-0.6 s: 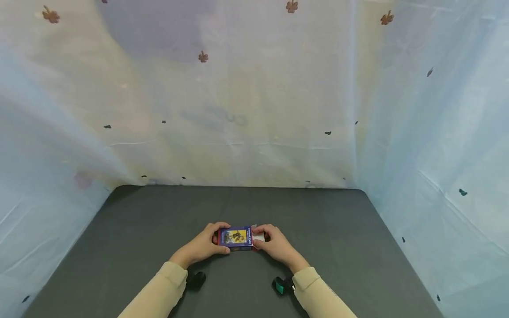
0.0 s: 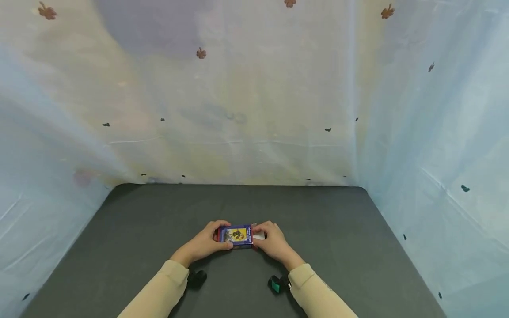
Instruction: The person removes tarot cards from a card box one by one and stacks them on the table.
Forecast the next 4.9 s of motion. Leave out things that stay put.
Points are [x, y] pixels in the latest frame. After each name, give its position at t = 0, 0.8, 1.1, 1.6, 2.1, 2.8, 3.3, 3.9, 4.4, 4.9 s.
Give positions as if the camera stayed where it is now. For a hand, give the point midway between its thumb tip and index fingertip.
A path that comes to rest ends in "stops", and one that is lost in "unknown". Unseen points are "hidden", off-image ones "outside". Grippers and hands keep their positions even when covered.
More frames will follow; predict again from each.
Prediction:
tarot card with orange wheel: hidden hidden [257, 233] [253, 234] [255, 234] [270, 234] [282, 224] [289, 221] stops
right hand: [247, 238] [250, 235] [251, 236] [251, 234] [257, 226] [282, 228] [293, 223] [298, 225] stops

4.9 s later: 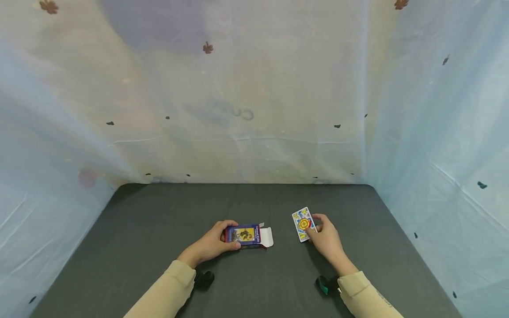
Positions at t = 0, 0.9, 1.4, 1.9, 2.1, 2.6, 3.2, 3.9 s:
right hand: [307, 223] [305, 229] [305, 228] [286, 221] [278, 221] [263, 225] [259, 234] [259, 240]

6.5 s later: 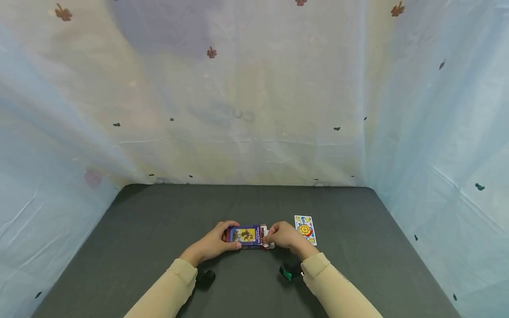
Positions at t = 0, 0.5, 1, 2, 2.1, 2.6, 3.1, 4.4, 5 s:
tarot card with figure on yellow sky: [264, 233] [264, 233] [269, 235] [273, 241] [273, 242] [288, 235] [307, 222] [308, 228] [306, 229]
right hand: [264, 242] [264, 240] [271, 230] [274, 237] [274, 238] [290, 233] [310, 225] [313, 232] [311, 232]

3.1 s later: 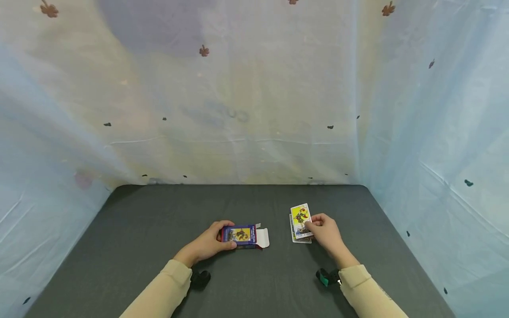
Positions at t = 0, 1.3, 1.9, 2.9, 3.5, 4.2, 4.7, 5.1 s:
right hand: [305, 223] [308, 231] [306, 231] [306, 232] [305, 232] [304, 231] [289, 223] [263, 230]

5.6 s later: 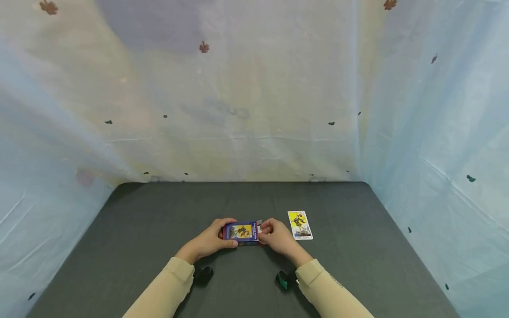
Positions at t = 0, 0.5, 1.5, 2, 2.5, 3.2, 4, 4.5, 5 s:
tarot card with knight and black flag: hidden hidden hidden [263, 230] [267, 232] [271, 238] [289, 219] [301, 218] [304, 220]
right hand: [256, 234] [257, 239] [258, 240] [265, 233] [270, 224] [268, 233] [292, 218] [304, 216] [306, 217]

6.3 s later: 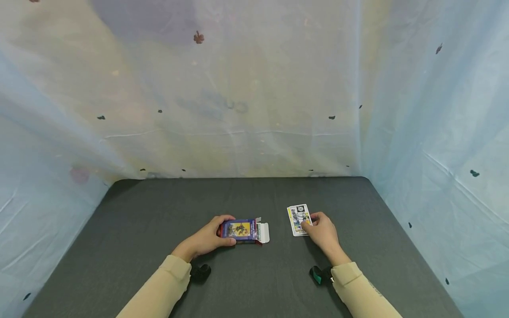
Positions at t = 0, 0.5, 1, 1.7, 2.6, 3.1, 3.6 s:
right hand: [305, 221] [304, 222] [305, 222] [305, 222] [269, 223] [256, 227] [254, 229]

